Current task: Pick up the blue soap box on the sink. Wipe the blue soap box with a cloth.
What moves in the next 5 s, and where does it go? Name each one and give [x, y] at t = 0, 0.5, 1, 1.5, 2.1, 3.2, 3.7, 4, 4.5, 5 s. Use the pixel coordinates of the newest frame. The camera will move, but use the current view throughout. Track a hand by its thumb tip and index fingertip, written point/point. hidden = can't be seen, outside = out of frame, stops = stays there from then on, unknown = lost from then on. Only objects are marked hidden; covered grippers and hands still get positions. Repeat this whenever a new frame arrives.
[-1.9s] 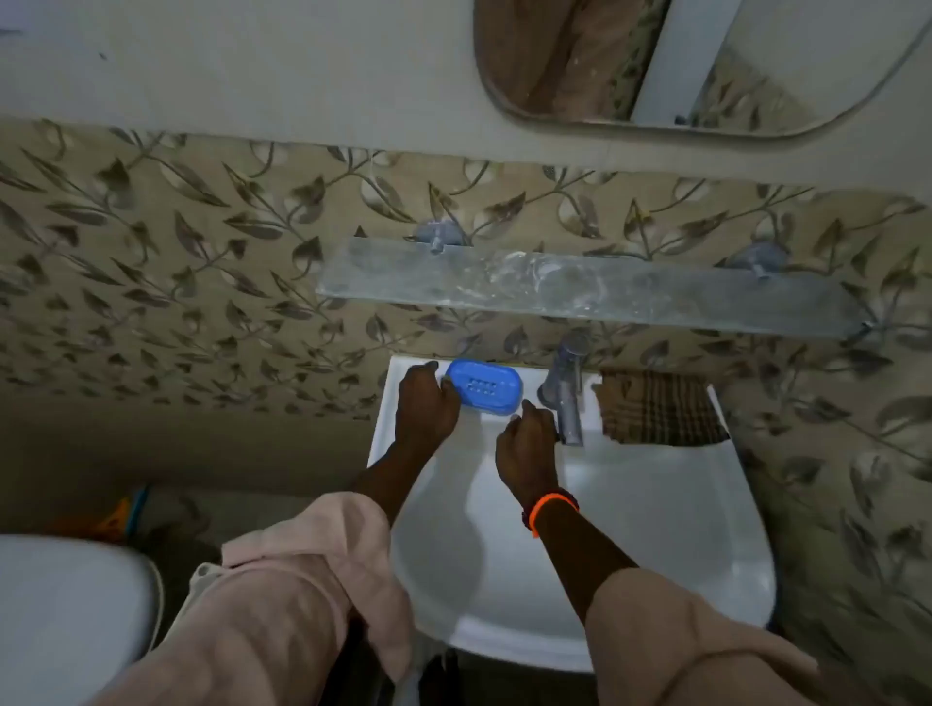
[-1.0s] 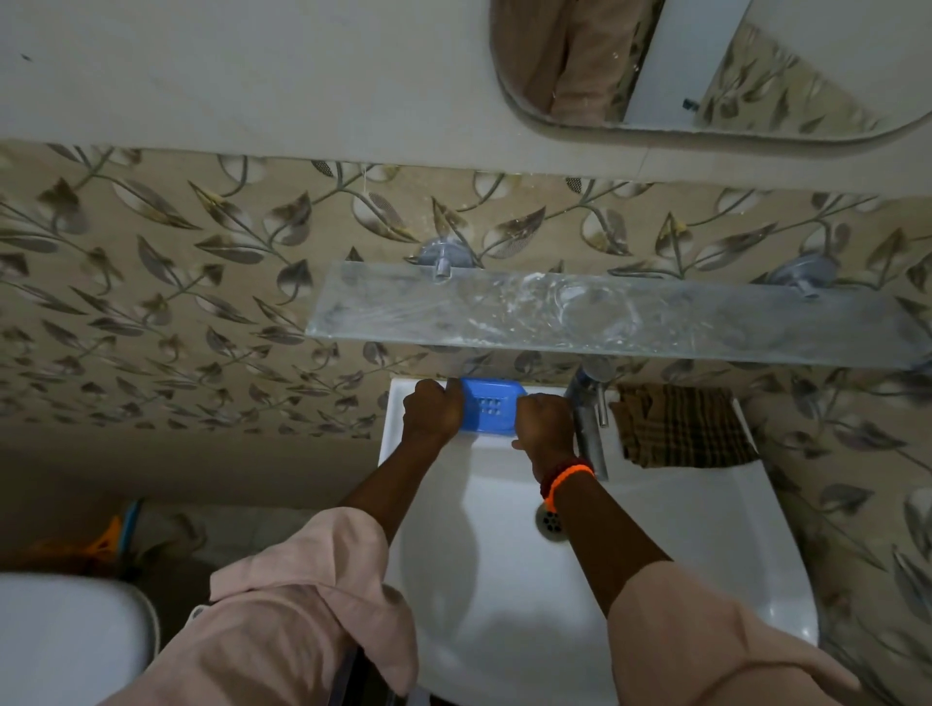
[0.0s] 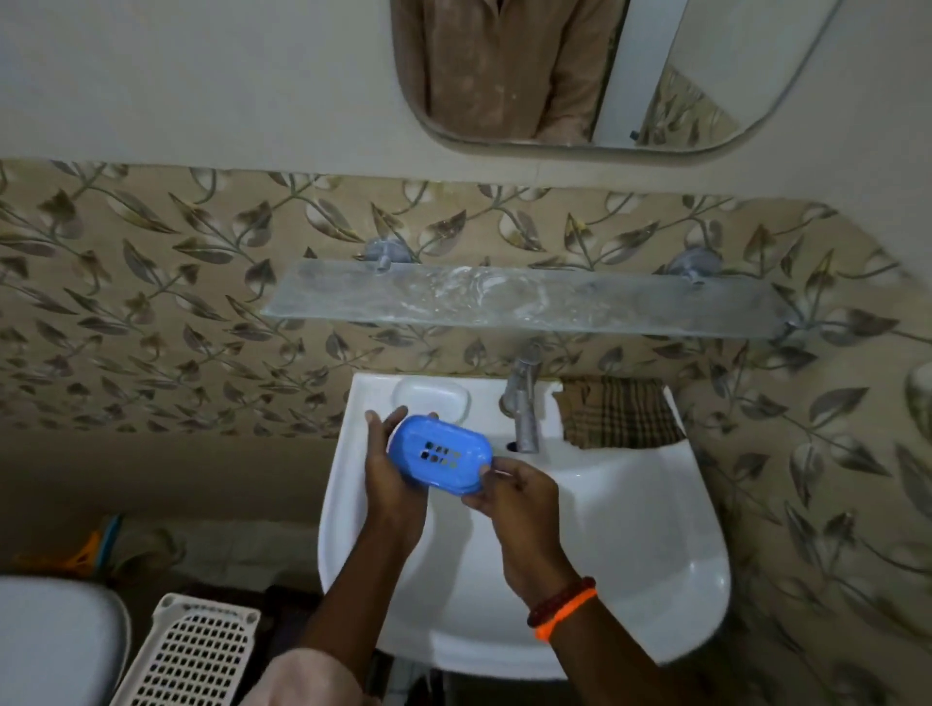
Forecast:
blue plastic soap box: [440, 454] [476, 501] [474, 519] [512, 531] [499, 566] [442, 560] [446, 562] [444, 555] [440, 545] [429, 559]
brown checked cloth: [619, 412] [619, 412] [618, 409] [638, 472] [551, 625] [426, 647] [437, 645] [434, 653] [465, 616] [451, 623]
left hand: [381, 410]/[412, 413] [405, 460]/[479, 452] [406, 467]/[478, 472] [452, 464]/[521, 483] [456, 477]/[526, 515] [426, 483]/[477, 515] [441, 491]/[484, 528] [434, 485]/[488, 518] [425, 469]/[486, 501] [414, 478]/[477, 512]
right hand: [485, 468]/[480, 462] [585, 485]/[576, 493] [609, 453]/[608, 442] [647, 413]/[630, 411] [522, 581]/[511, 567] [429, 637]/[401, 601] [425, 645]/[408, 599] [431, 642]/[403, 615] [466, 645]/[440, 595] [453, 659]/[431, 617]

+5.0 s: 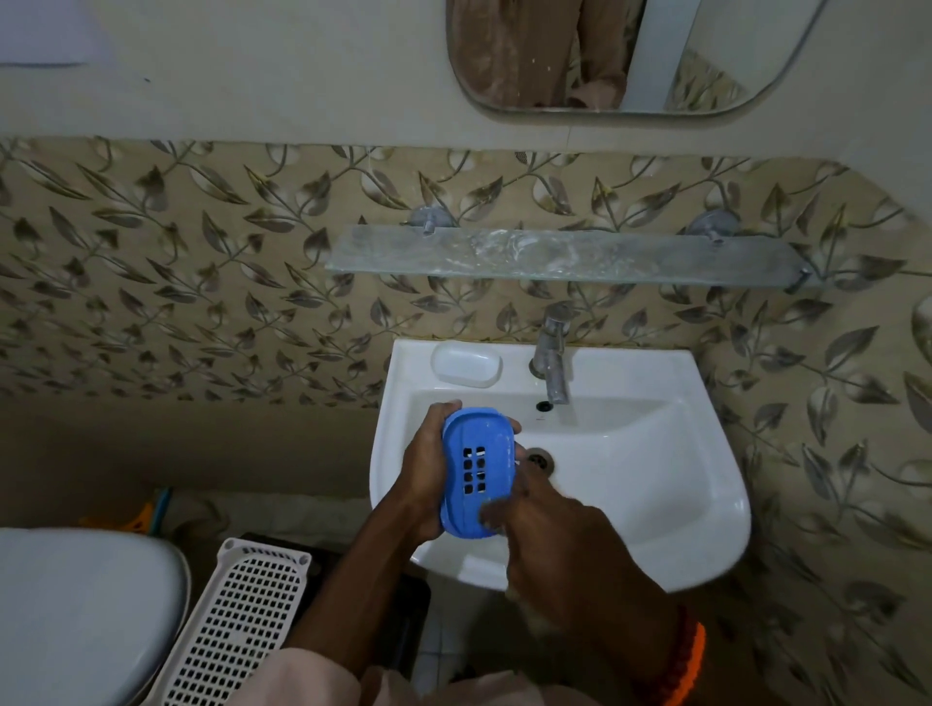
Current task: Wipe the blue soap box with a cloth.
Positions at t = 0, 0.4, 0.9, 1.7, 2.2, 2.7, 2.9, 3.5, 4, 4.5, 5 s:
blue plastic soap box: [476, 472] [476, 477] [480, 492] [481, 497] [483, 493] [486, 493] [489, 494] [489, 490] [502, 490] [502, 474] [499, 465]
brown checked cloth: [498, 518] [497, 494] [508, 512] [517, 482] [522, 528] [503, 452] [515, 528] [501, 481] [513, 454] [515, 469] [505, 562]
left hand: [463, 403]/[518, 435] [464, 411]/[512, 447] [486, 424]/[507, 471] [493, 425]/[515, 474] [490, 421]/[509, 466] [488, 422]/[516, 459] [481, 423]/[513, 464] [483, 419]/[513, 460] [496, 424]/[525, 467] [498, 406]/[528, 455] [491, 402]/[538, 434]
right hand: [502, 545]/[481, 513] [497, 529]/[477, 493] [505, 529]/[499, 516] [505, 491]/[506, 474] [523, 492]/[510, 461] [497, 486]/[486, 453] [503, 497]/[501, 448] [500, 515]/[487, 475] [507, 489]/[503, 448] [521, 502]/[498, 471] [512, 509]/[488, 472]

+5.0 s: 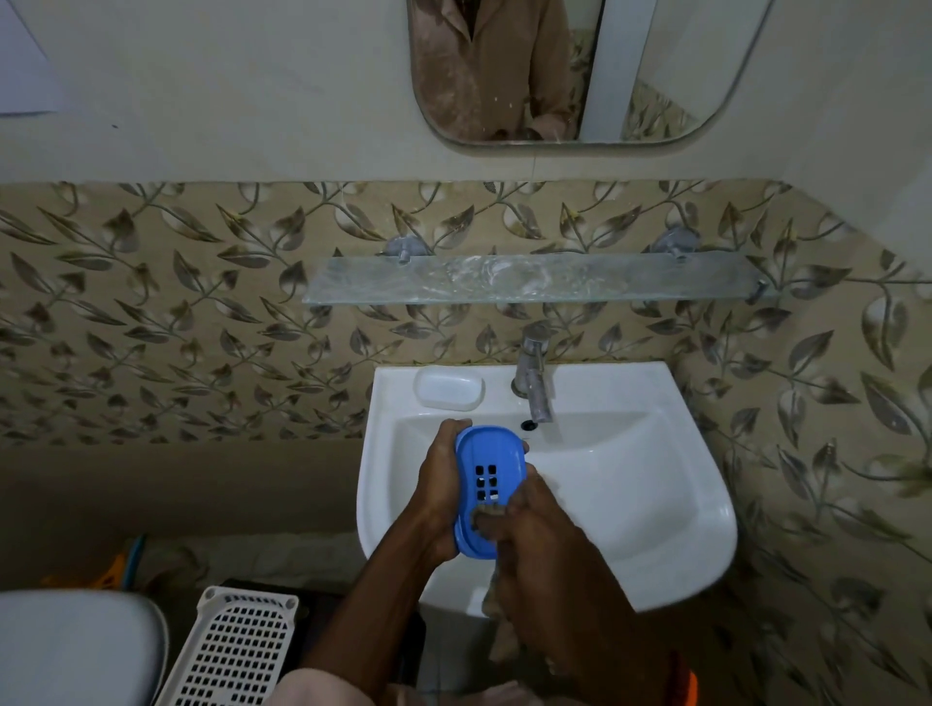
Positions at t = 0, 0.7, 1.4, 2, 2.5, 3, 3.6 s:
blue plastic soap box: [488, 489] [488, 482] [492, 485] [488, 501] [487, 506] [490, 508] [491, 490]
brown checked cloth: [499, 590] [527, 623] [515, 482] [529, 472] [523, 497] [513, 528] [513, 562]
left hand: [475, 426]/[524, 456] [468, 415]/[520, 441] [485, 415]/[519, 459] [500, 422]/[518, 467] [506, 425]/[518, 464] [500, 430]/[515, 470] [489, 422]/[514, 468]
right hand: [503, 534]/[476, 498] [501, 522]/[497, 511] [525, 496]/[510, 490] [527, 485]/[528, 470] [547, 506]/[530, 512] [525, 537]/[503, 525] [508, 549]/[490, 522]

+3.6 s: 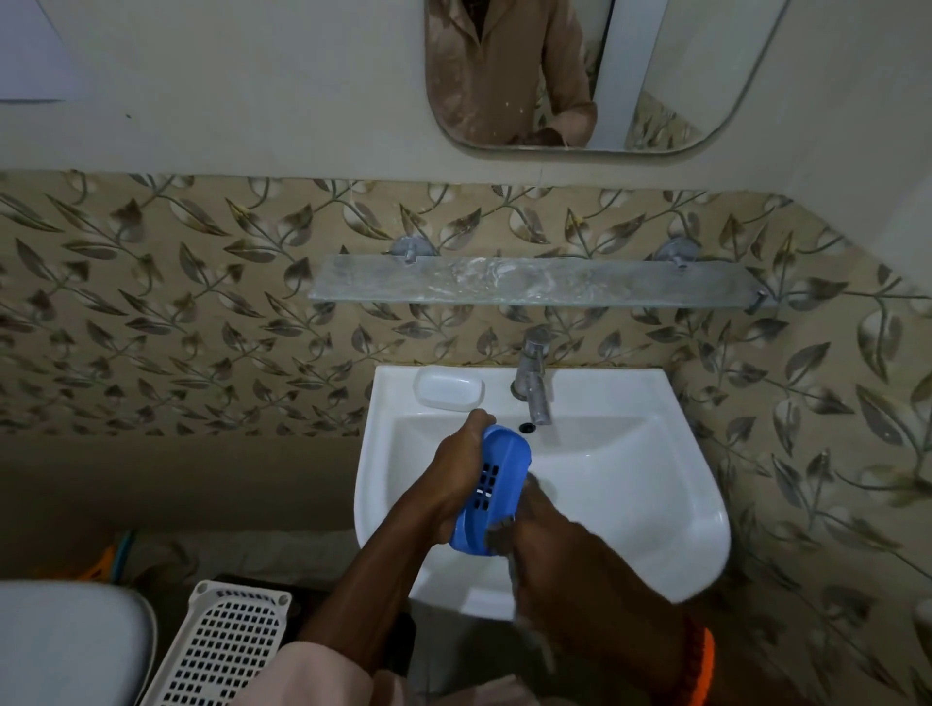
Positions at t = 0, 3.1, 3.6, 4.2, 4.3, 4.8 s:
blue plastic soap box: [491, 489] [464, 482] [465, 482] [471, 505] [478, 507] [475, 497]
brown checked cloth: [511, 560] [493, 542] [486, 520] [524, 465] [612, 468] [517, 461]
left hand: [491, 422]/[514, 467] [462, 411]/[503, 454] [463, 413]/[505, 453] [483, 429]/[512, 484] [491, 431]/[509, 479] [474, 415]/[499, 464]
right hand: [507, 547]/[489, 520] [480, 533]/[465, 515] [484, 531]/[469, 509] [507, 463]/[508, 443] [501, 486]/[507, 468] [492, 438]/[504, 446]

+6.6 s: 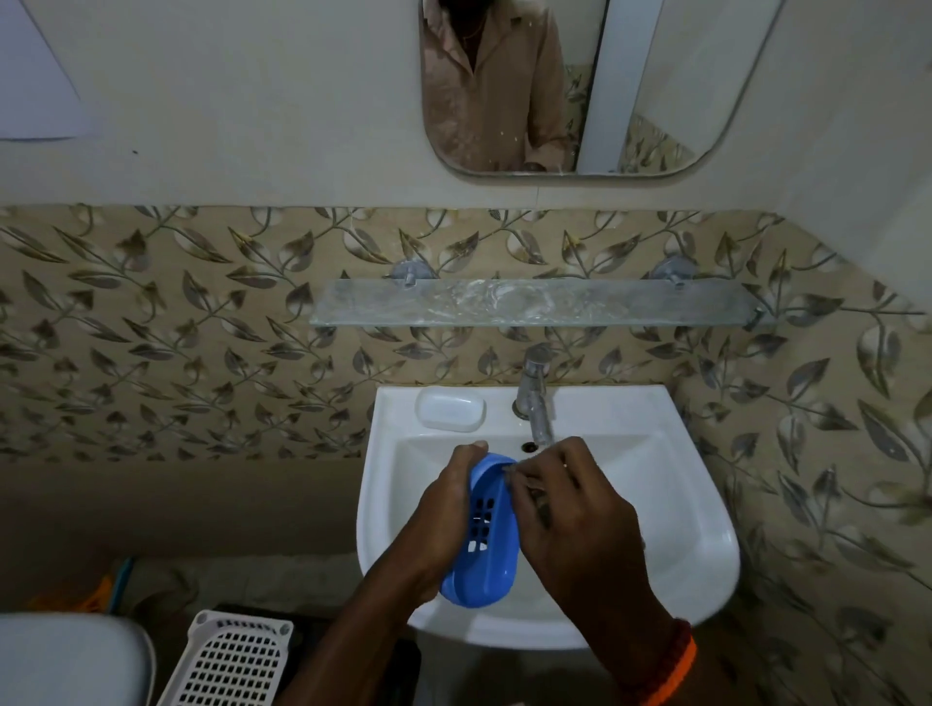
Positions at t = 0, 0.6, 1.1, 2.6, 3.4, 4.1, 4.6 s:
blue plastic soap box: [488, 530] [480, 516] [498, 511] hidden [491, 525] [488, 550] [486, 536]
brown checked cloth: [537, 495] [541, 550] [582, 521] [533, 512] [585, 528] [561, 489] [558, 506]
left hand: [485, 444]/[521, 480] [531, 525]/[530, 490] [532, 539]/[542, 475] [530, 532]/[533, 504] [512, 475]/[502, 467] [530, 490]/[516, 478] [486, 430]/[504, 468]
right hand: [520, 476]/[525, 472] [502, 533]/[497, 505] [544, 500]/[535, 486] [508, 528]/[485, 513] [577, 469]/[568, 451] [535, 440]/[526, 431] [534, 454]/[530, 444]

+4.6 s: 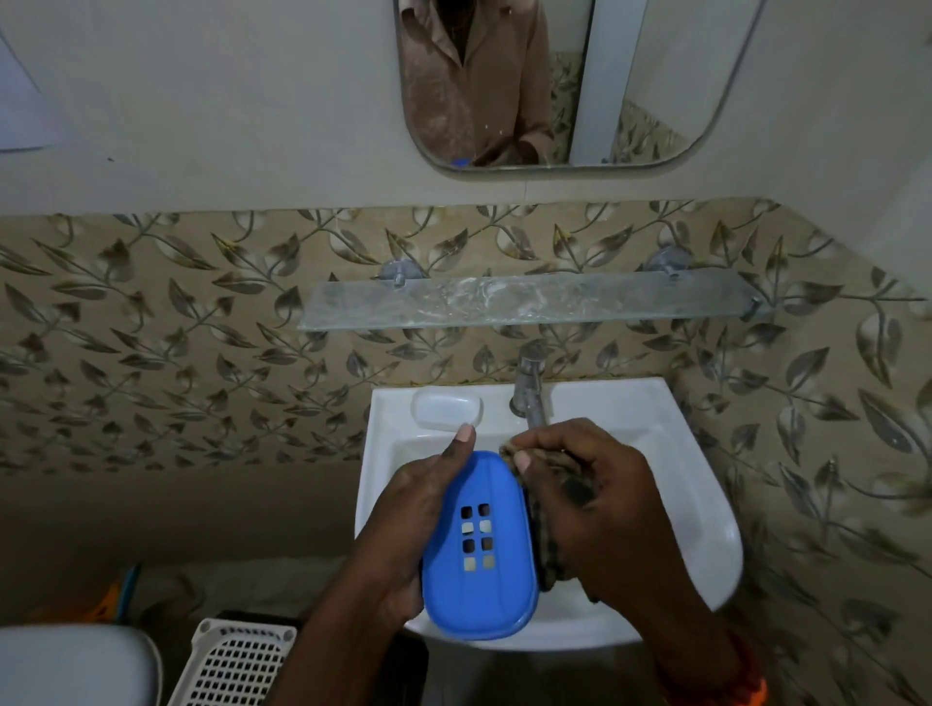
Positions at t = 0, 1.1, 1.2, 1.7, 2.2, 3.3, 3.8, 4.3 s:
blue plastic soap box: [479, 544] [444, 517] [447, 524] [456, 504] [458, 491] [464, 465] [473, 472] [514, 493]
brown checked cloth: [552, 512] [517, 573] [522, 546] [531, 525] [534, 534] [520, 551] [517, 571] [593, 557]
left hand: [477, 436]/[497, 474] [461, 424]/[479, 466] [468, 427]/[489, 465] [480, 420]/[504, 456] [467, 415]/[488, 457] [435, 407]/[457, 431] [438, 435]/[471, 447] [503, 479]/[524, 450]
right hand: [526, 459]/[522, 449] [477, 507]/[475, 497] [485, 477]/[485, 471] [494, 459]/[492, 455] [498, 482]/[503, 479] [506, 472]/[525, 477] [497, 484]/[521, 465] [555, 455]/[549, 468]

